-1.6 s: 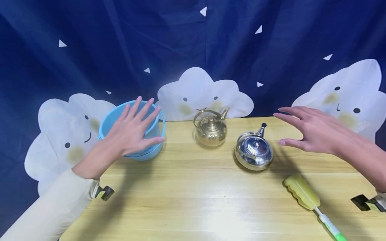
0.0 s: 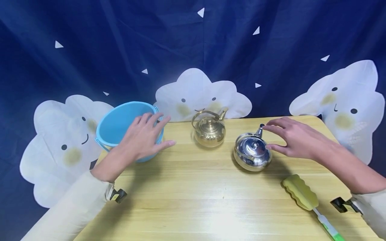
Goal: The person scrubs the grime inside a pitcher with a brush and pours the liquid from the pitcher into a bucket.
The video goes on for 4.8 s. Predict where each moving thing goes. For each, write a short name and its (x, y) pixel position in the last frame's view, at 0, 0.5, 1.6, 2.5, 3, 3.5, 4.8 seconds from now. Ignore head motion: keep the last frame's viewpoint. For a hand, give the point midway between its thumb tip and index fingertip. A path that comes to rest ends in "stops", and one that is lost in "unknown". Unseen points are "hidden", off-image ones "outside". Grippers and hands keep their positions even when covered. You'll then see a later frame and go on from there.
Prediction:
left hand: (170, 130) (173, 133) (179, 135) (190, 139) (197, 140) (204, 141) (219, 145)
right hand: (265, 138) (261, 142) (256, 147) (255, 148) stops

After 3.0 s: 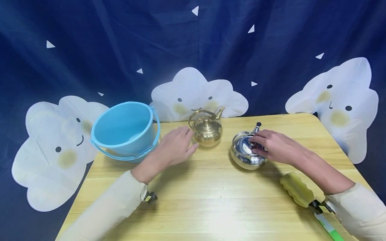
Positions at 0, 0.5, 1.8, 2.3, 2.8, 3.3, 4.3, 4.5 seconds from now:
round silver teapot lid: (250, 145) (250, 145) (250, 145) (250, 145) (250, 145) (250, 145) (245, 148) (243, 149)
left hand: (194, 140) (201, 141) (216, 144) (224, 145) (230, 146) (232, 145) (227, 151) (226, 152)

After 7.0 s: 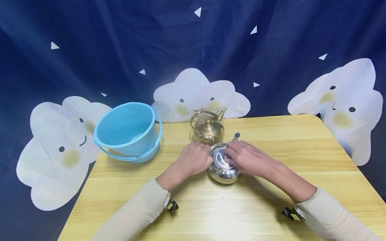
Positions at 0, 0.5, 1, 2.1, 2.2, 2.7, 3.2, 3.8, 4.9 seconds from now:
round silver teapot lid: (224, 158) (224, 158) (224, 158) (224, 158) (224, 158) (226, 157) (229, 156) (235, 154) (244, 153)
right hand: (224, 157) (225, 156) (227, 155) (227, 154) (227, 154) (227, 154) (230, 153) (236, 152) (245, 150)

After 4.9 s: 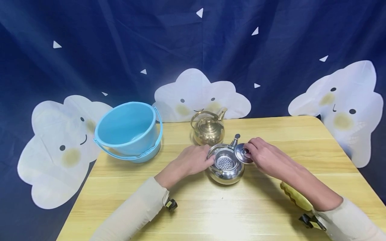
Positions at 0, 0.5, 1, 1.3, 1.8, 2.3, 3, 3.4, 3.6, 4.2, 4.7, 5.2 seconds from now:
round silver teapot lid: (244, 153) (249, 153) (250, 154) (251, 154) (251, 155) (251, 157) stops
right hand: (246, 151) (250, 151) (252, 151) (252, 152) (253, 153) (253, 155) (253, 155) (253, 156) (253, 157) (253, 158) (252, 156) (249, 155)

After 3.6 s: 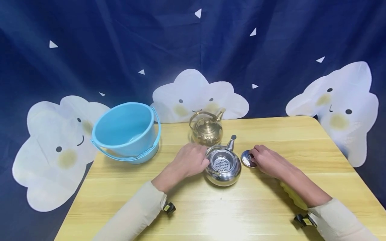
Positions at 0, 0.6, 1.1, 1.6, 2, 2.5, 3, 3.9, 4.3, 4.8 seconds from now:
right hand: (252, 157) (252, 158) (250, 157) (247, 155) (245, 153) (237, 155) (229, 157) (233, 160) stops

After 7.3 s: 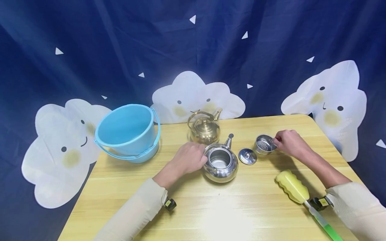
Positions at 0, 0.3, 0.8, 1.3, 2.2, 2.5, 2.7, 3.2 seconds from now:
right hand: (275, 141) (275, 142) (276, 142) (277, 143) (277, 146) (279, 148) (284, 153) (294, 170)

